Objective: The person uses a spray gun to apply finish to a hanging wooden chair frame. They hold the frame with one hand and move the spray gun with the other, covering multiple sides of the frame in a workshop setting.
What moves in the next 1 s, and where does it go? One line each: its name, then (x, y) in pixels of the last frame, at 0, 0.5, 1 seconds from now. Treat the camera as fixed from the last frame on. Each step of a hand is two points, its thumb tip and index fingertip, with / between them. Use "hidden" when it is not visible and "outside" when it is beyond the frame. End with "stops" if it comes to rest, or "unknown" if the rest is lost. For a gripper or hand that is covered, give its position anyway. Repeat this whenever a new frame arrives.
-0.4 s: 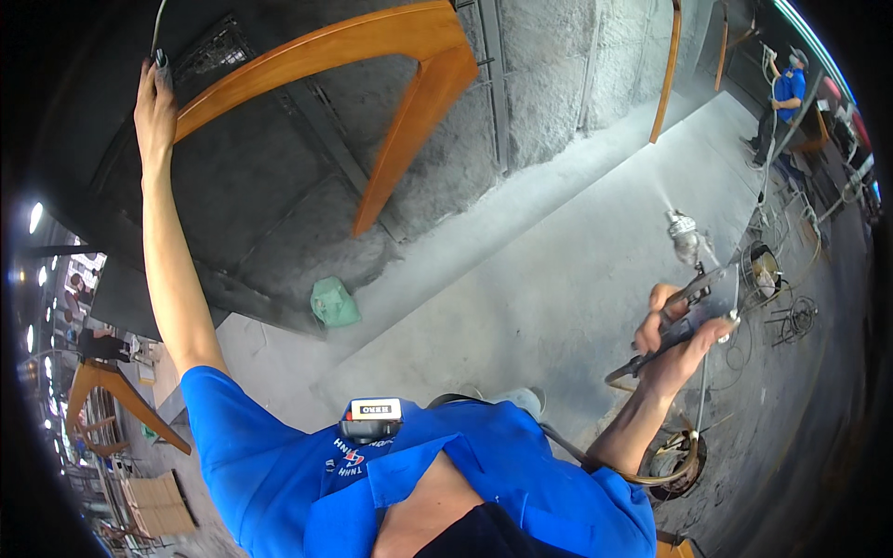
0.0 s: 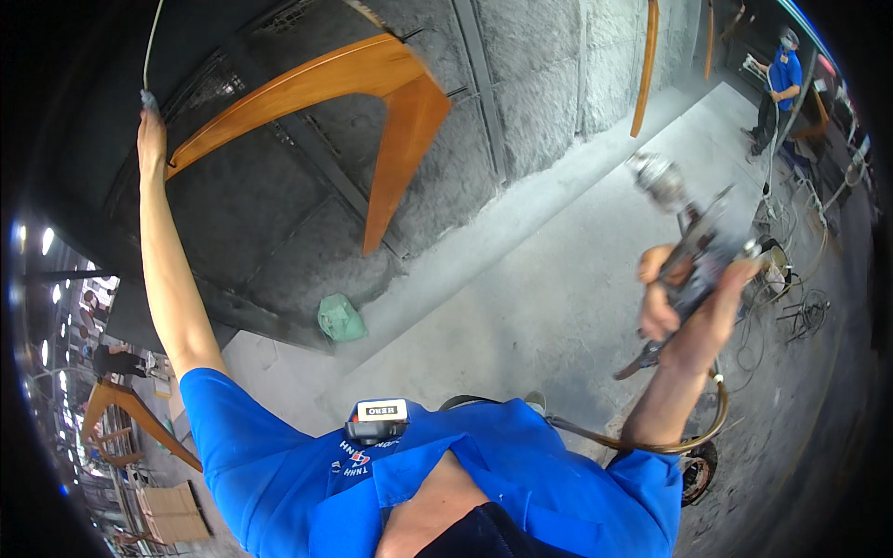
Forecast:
metal spray gun with hose: (698, 254) (742, 246) (696, 211)
left hand: (146, 102)/(149, 105) (142, 108)/(155, 111) (136, 229)/(149, 214)
right hand: (761, 274)/(663, 246) (783, 232)/(728, 247) (729, 246)/(667, 226)

